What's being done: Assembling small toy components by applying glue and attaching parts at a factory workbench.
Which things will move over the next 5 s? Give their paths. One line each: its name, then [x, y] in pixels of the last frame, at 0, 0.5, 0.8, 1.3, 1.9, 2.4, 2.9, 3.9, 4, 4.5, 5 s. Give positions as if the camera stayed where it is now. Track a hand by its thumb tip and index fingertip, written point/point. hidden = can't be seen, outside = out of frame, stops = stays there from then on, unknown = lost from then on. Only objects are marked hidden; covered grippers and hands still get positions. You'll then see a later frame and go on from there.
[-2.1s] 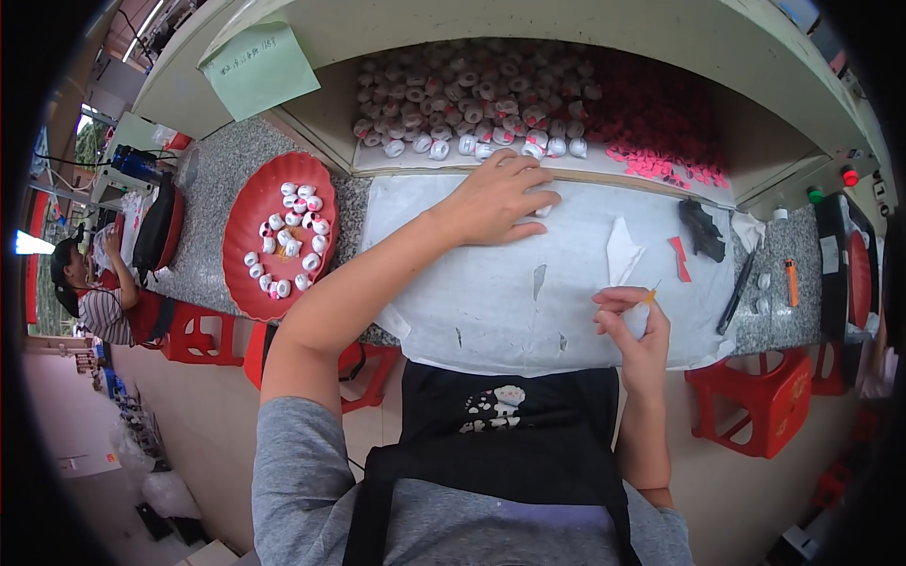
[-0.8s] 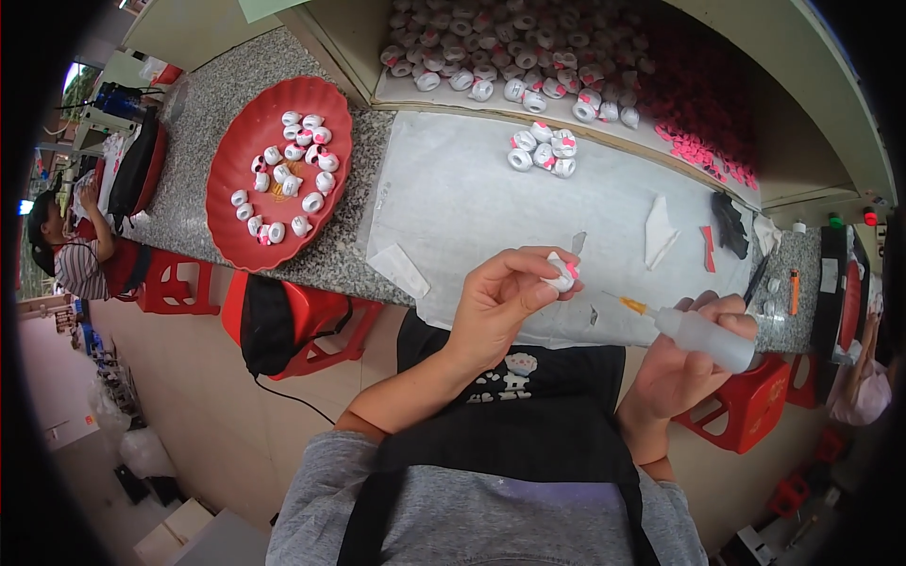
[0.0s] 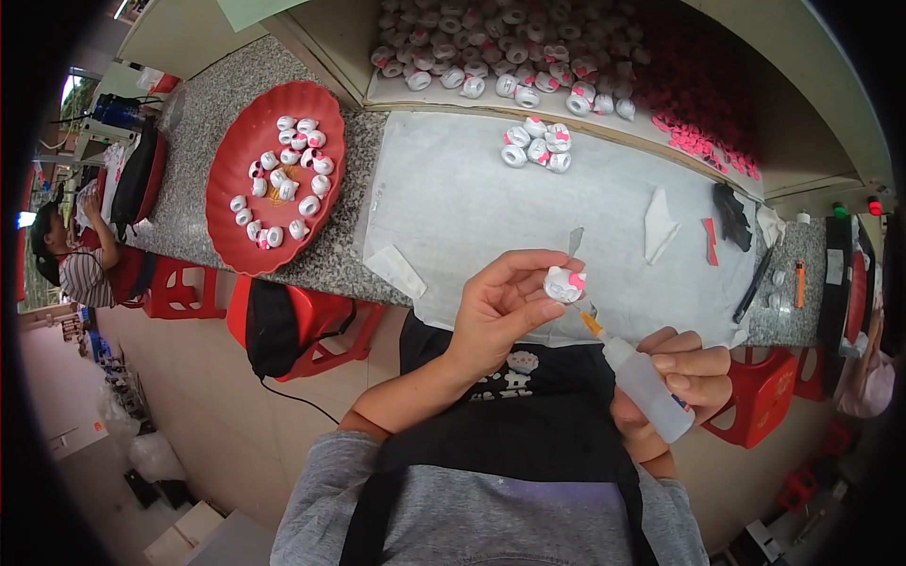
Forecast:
glue bottle with orange needle tip: [647, 386] [636, 387] [636, 388] [638, 389] [642, 388] [638, 385] [634, 384] [698, 185] [695, 148] [669, 158] [631, 250]
white toy cat head with pink bow: [565, 284] [565, 287] [566, 288] [568, 289] [571, 292] [570, 295] [568, 290] [525, 255] [527, 254] [508, 237] [561, 270]
right hand: [609, 416]/[672, 382] [599, 412]/[666, 383] [596, 411]/[665, 389] [595, 417]/[664, 388] [603, 407]/[670, 385] [599, 409]/[666, 383] [591, 406]/[658, 381] [682, 192]/[696, 160] [679, 152]/[688, 126] [666, 160]/[669, 147] [586, 267]/[589, 261]

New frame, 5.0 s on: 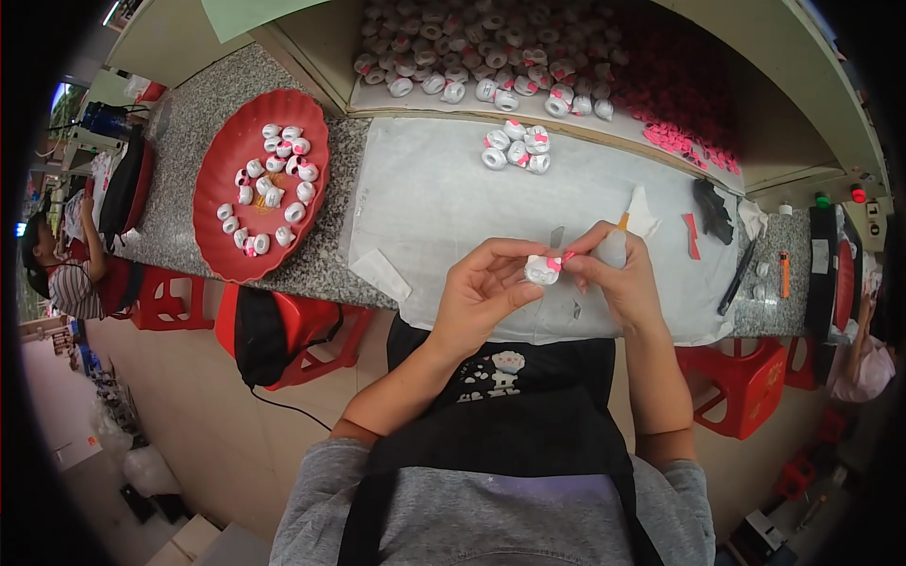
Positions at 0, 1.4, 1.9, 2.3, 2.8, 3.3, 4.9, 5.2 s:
glue bottle with orange needle tip: [612, 248] [594, 302] [588, 299] [590, 297] [587, 298] [583, 294] [753, 529] [718, 394]
white toy cat head with pink bow: [542, 269] [552, 304] [548, 305] [547, 289] [545, 292] [542, 292] [254, 213] [254, 213]
white toy cat head with pink bow: [537, 139] [537, 139] [537, 139] [537, 139] [537, 139] [537, 139] [534, 145] [548, 182]
small pink toy part: [569, 256] [560, 309] [553, 309] [553, 295] [551, 296] [547, 296] hidden hidden
left hand: [537, 292]/[538, 251] [539, 320]/[547, 294] [534, 318]/[540, 296] [527, 306]/[545, 273] [530, 307]/[544, 276] [530, 307]/[537, 279] [529, 158]/[536, 130] [544, 195]/[555, 167]
right hand: [567, 266]/[570, 260] [546, 322]/[553, 283] [541, 321]/[547, 288] [545, 306]/[545, 268] [544, 304]/[543, 269] [546, 306]/[542, 274] [739, 538]/[724, 560] [704, 416]/[722, 357]

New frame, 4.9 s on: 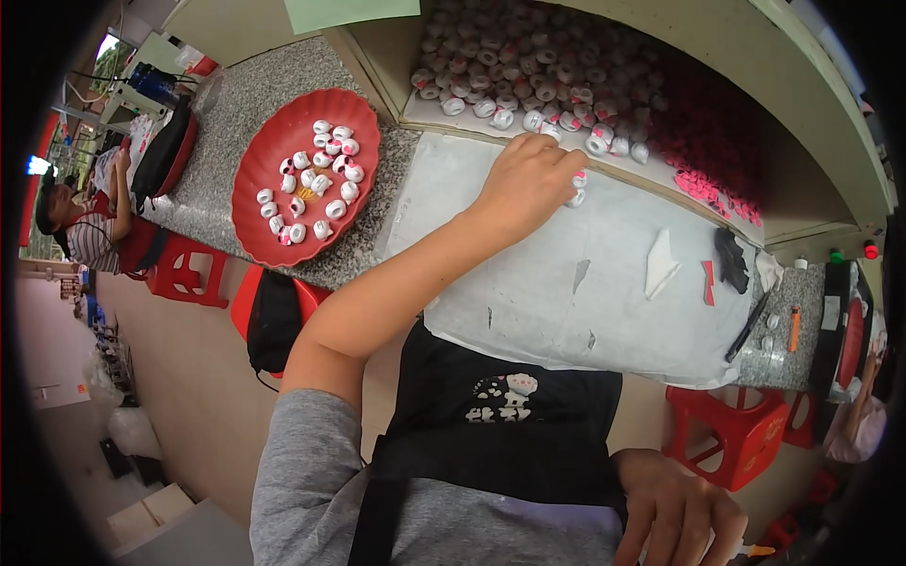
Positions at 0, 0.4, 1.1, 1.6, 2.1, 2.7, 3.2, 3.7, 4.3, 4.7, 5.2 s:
glue bottle with orange needle tip: [739, 555] [719, 426] [661, 398] [627, 404] [629, 407] [627, 406] [620, 402] [614, 396] [695, 244] [677, 139] [678, 235]
white toy cat head with pink bow: [578, 178] [587, 215] [558, 303] [564, 308] [562, 307] [569, 309] [568, 313] [559, 306] [493, 255] [509, 259] [525, 266]
left hand: [570, 190]/[581, 164] [581, 226]/[595, 202] [553, 326]/[556, 280] [559, 334]/[562, 287] [558, 333]/[560, 286] [563, 337]/[569, 290] [563, 338]/[572, 298] [558, 331]/[562, 294] [500, 281]/[488, 240] [517, 284]/[507, 241] [528, 291]/[524, 250]
right hand: [724, 564]/outside [703, 445]/[726, 392] [637, 424]/[687, 381] [583, 424]/[652, 404] [589, 425]/[657, 407] [587, 426]/[653, 405] [576, 420]/[644, 402] [572, 411]/[638, 396] [681, 249]/[699, 231] [668, 150]/[672, 127] [642, 231]/[647, 199]

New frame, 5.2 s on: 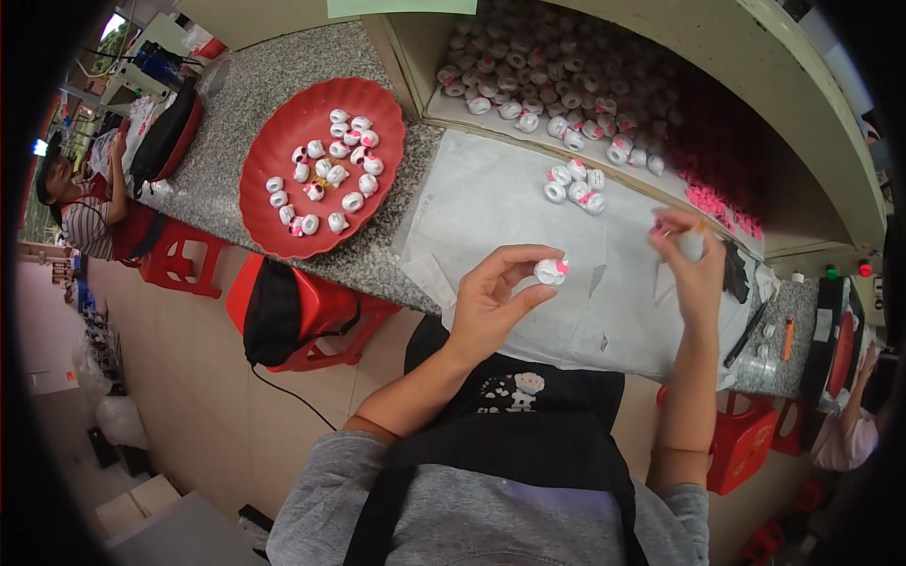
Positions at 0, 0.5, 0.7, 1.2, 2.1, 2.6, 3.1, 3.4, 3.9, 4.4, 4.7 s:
glue bottle with orange needle tip: [689, 245] [643, 330] [643, 326] [636, 316] [623, 330] [621, 326] [623, 325] [616, 312] [617, 316] [610, 330] [608, 316]
white toy cat head with pink bow: [551, 270] [569, 290] [574, 294] [579, 306] [582, 323] [581, 322] [583, 314] [577, 303] [575, 304] [566, 328] [363, 216]
small pink toy part: [658, 229] [589, 324] [584, 323] [577, 315] [586, 330] [587, 329] [588, 322] [582, 312] [587, 309] [576, 334] hidden
left hand: [550, 294]/[548, 254] [565, 310]/[566, 270] [565, 313]/[571, 279] [566, 320]/[578, 292] [568, 336]/[574, 313] [568, 338]/[578, 313] [568, 329]/[580, 300] [564, 319]/[572, 292] [567, 315]/[576, 290] [555, 342]/[565, 321] [377, 227]/[372, 206]
right hand: [655, 240]/[661, 209] [593, 333]/[609, 324] [596, 327]/[611, 318] [594, 318]/[604, 311] [574, 343]/[587, 307] [577, 342]/[583, 309] [581, 333]/[583, 297] [578, 319]/[579, 288] [582, 317]/[585, 285] [576, 336]/[582, 305] [579, 321]/[581, 276]

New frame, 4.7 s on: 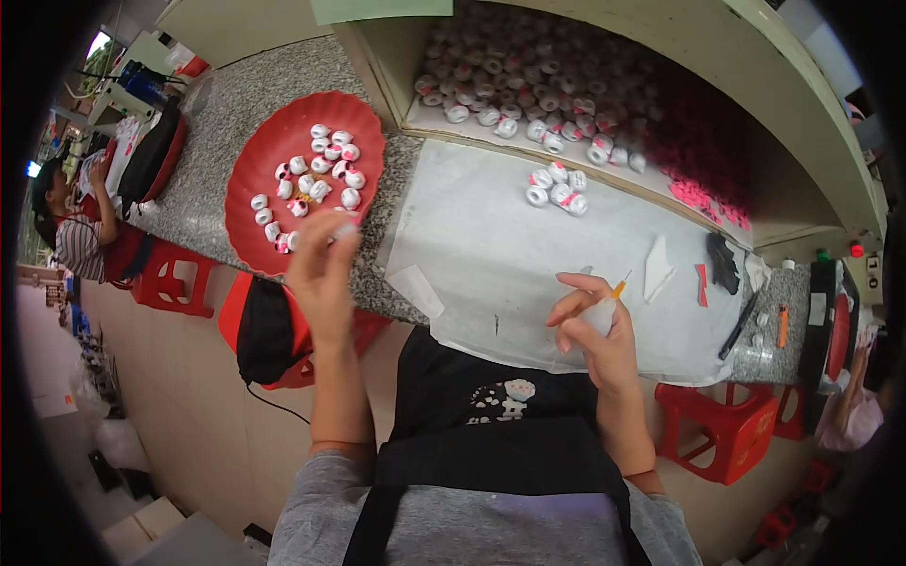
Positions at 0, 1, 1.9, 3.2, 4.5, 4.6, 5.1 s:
glue bottle with orange needle tip: [596, 318] [659, 326] [640, 403] [683, 359] [636, 389] stops
white toy cat head with pink bow: [344, 233] [323, 195] stops
plain white toy cat head: [537, 195] [571, 276] [561, 310] [566, 301] hidden hidden [564, 307]
left hand: [359, 243]/[353, 222] [559, 296]/[563, 277] [557, 334]/[556, 287] [559, 322]/[556, 278] unknown
right hand: [566, 325]/[566, 280] [649, 349]/[656, 304] [603, 422]/[661, 393] [660, 364]/[693, 339] [604, 398]/[650, 380] stops

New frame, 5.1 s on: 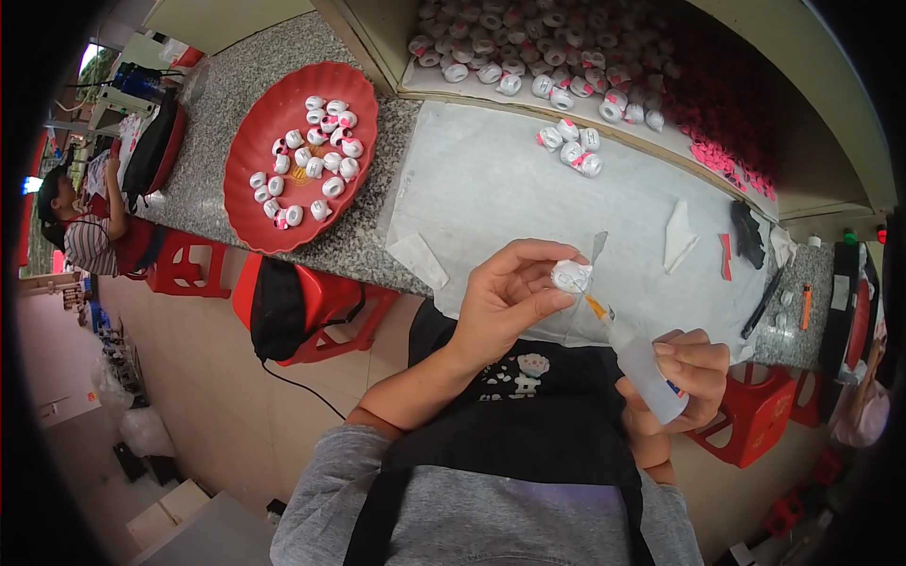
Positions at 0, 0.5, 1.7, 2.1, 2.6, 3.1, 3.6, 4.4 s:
glue bottle with orange needle tip: [647, 372] [637, 370] [678, 110] [673, 226] [660, 299] [645, 292] [633, 306] [643, 317]
plain white toy cat head: [572, 276] [572, 273] [515, 233] [555, 246] [567, 265] [578, 275] [586, 290] [591, 303]
small pink toy part: hidden hidden hidden [620, 214] [598, 292] [581, 288] [587, 304] [587, 319]
left hand: [568, 302]/[569, 252] [569, 300]/[574, 259] [522, 258]/[512, 213] [553, 270]/[548, 222] [566, 289]/[564, 245] [571, 294]/[576, 261] [574, 311]/[587, 276] [575, 324]/[588, 291]
right hand: [611, 380]/[663, 363] [599, 380]/[653, 363] [669, 120]/[675, 99] [635, 216]/[634, 206] [609, 296]/[622, 287] [596, 294]/[608, 286] [584, 314]/[602, 266] [587, 321]/[598, 289]

